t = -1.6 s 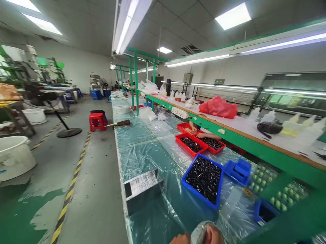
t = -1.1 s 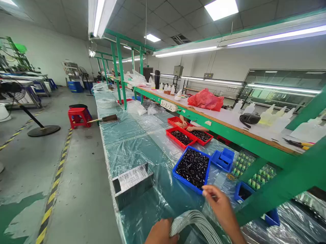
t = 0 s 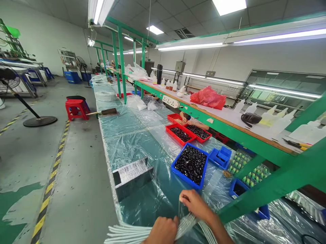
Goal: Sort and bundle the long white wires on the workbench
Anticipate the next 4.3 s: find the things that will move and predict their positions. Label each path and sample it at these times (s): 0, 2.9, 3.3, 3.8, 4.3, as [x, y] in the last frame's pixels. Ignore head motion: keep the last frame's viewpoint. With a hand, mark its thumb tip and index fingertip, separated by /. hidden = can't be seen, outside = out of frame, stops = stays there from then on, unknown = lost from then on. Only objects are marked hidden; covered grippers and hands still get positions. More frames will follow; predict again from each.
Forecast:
coiled bundle of white wires: [184, 225] [180, 225] [181, 233] [183, 229] [184, 226]
scrap of clear plastic wrap: [180, 209] [197, 223] hidden hidden hidden
left hand: [173, 241]/[176, 225] outside/[170, 211] outside/[175, 228] unknown
right hand: [182, 199]/[180, 204] [201, 207]/[200, 224] [180, 190]/[183, 192] unknown

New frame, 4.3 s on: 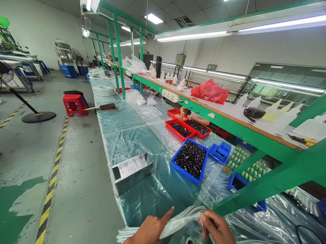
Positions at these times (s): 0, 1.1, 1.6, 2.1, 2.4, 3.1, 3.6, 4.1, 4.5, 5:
coiled bundle of white wires: [183, 218] [186, 208] [176, 201] [177, 197] stops
scrap of clear plastic wrap: hidden hidden hidden outside [296, 242] [228, 221] hidden hidden hidden hidden
left hand: [156, 239]/[171, 208] [157, 231]/[175, 208] [148, 211]/[160, 188] [147, 201]/[155, 193] [147, 196]/[154, 188] [146, 195]/[154, 180] [134, 200]/[143, 190] [132, 202]/[143, 190] [133, 204]/[142, 192] [135, 202]/[142, 191]

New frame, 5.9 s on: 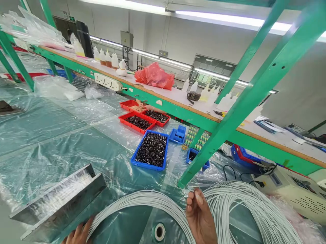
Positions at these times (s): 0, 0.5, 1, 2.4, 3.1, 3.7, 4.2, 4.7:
roll of clear greenish wrapping film: [159, 232] [159, 232] [159, 232] outside [144, 209] stops
right hand: [197, 197]/[196, 194] [247, 120]/[247, 121] [186, 197]/[182, 195] [153, 239]/outside [151, 198]/[146, 211] [143, 207]/[147, 213] [149, 206]/[149, 208] [151, 209]/[149, 211]

